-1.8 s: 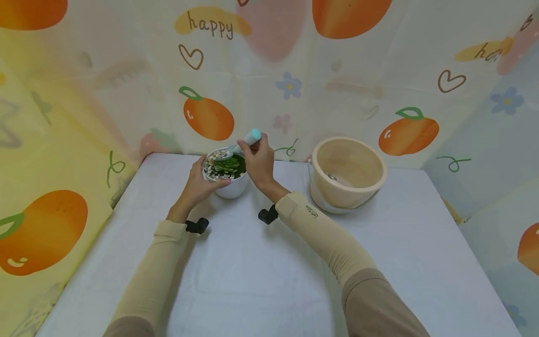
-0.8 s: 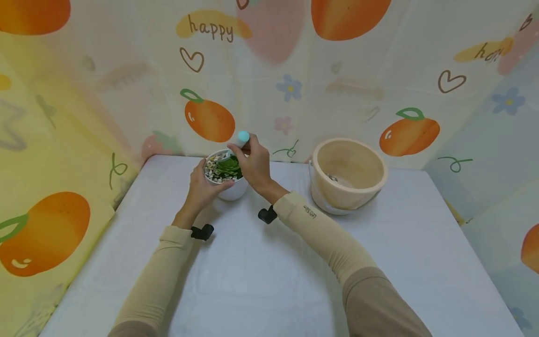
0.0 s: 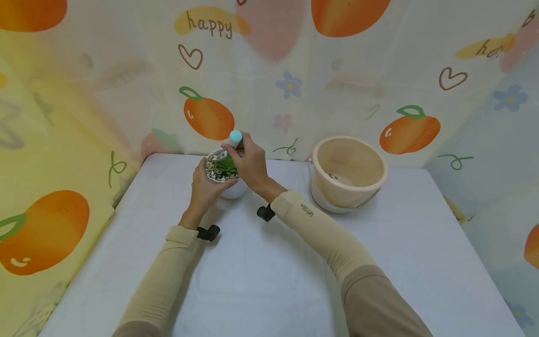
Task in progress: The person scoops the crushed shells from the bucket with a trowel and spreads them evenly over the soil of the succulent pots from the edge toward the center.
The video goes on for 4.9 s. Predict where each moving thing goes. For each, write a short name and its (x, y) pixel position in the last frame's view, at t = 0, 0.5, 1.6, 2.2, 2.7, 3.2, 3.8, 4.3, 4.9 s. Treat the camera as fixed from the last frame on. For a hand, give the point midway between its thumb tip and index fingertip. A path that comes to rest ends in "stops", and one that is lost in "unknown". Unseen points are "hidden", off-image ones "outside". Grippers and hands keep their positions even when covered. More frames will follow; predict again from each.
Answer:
light blue trowel: (233, 144) (232, 145) (236, 139) (244, 148) (248, 149) (253, 142) (269, 137) (291, 133) (318, 131)
left hand: (217, 168) (216, 166) (214, 167) (214, 167) (214, 167) (215, 167) (214, 167) (216, 159) (234, 153)
right hand: (224, 142) (222, 144) (230, 134) (248, 137) (256, 137) (262, 128) (279, 123) (300, 118) (330, 115)

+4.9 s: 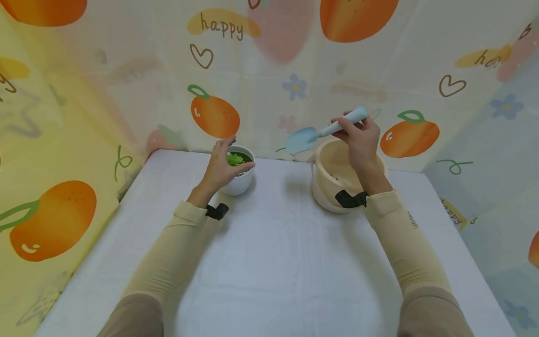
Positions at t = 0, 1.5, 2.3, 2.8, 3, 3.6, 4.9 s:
light blue trowel: (323, 132) (363, 148) (358, 164) (356, 167) (353, 166) (339, 163) (341, 163)
left hand: (241, 151) (294, 163) (313, 167) (319, 165) stops
right hand: (336, 117) (372, 133) (352, 153) (348, 156) (348, 156) (333, 155) (336, 155)

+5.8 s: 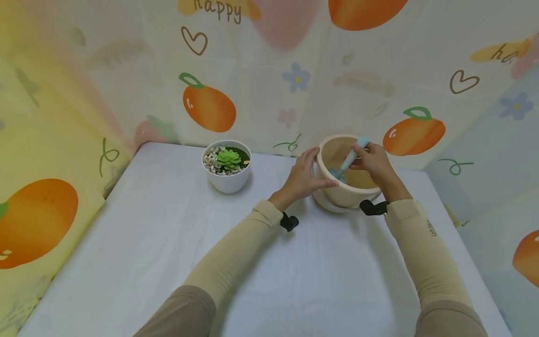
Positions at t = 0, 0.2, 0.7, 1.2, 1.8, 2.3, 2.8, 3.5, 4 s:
light blue trowel: (347, 163) (347, 163) (349, 162) (357, 157) (368, 152) (373, 153) (378, 153) (376, 156) (371, 154)
scoop of crushed shells: hidden hidden hidden (334, 171) (339, 159) (344, 157) (349, 154) (346, 156) (341, 155)
right hand: (346, 148) (348, 146) (352, 143) (367, 138) (384, 135) (392, 137) (400, 137) stops

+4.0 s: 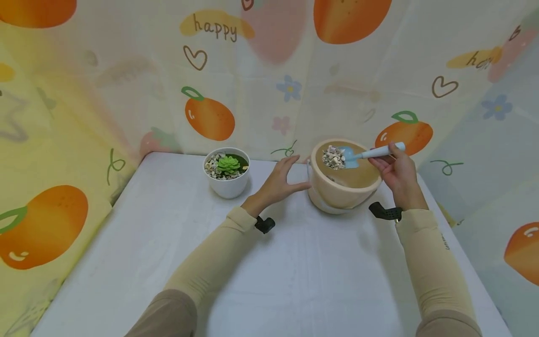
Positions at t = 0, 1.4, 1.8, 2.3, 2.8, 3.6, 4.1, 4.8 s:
light blue trowel: (361, 155) (330, 143) (321, 143) (306, 141) (293, 140) (273, 142) (262, 147) (256, 151)
scoop of crushed shells: (334, 157) (303, 147) (294, 147) (279, 144) (266, 144) (247, 146) (237, 151) (232, 156)
left hand: (300, 170) (268, 159) (255, 156) (242, 153) (230, 153) (214, 154) (212, 159) (213, 164)
right hand: (384, 142) (352, 130) (341, 130) (327, 127) (313, 126) (293, 129) (280, 134) (271, 138)

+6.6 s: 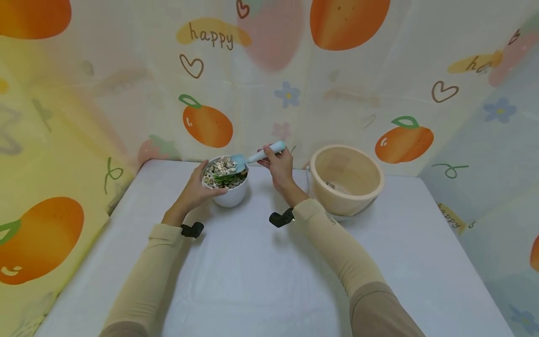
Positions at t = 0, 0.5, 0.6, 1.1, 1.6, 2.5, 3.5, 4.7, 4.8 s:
right hand: (262, 147) (260, 147) (260, 146) (259, 148) (259, 148) (255, 148) (250, 149) (243, 150) (242, 150)

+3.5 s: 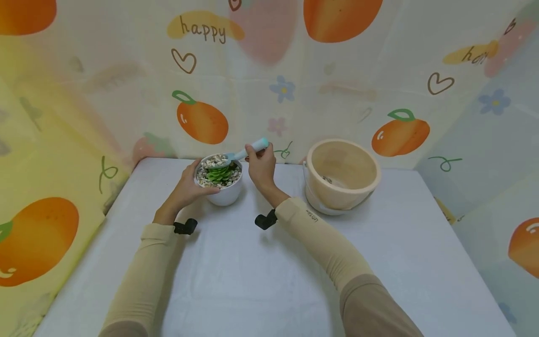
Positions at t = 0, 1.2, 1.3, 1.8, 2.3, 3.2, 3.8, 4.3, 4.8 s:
right hand: (246, 145) (238, 146) (237, 147) (233, 149) stops

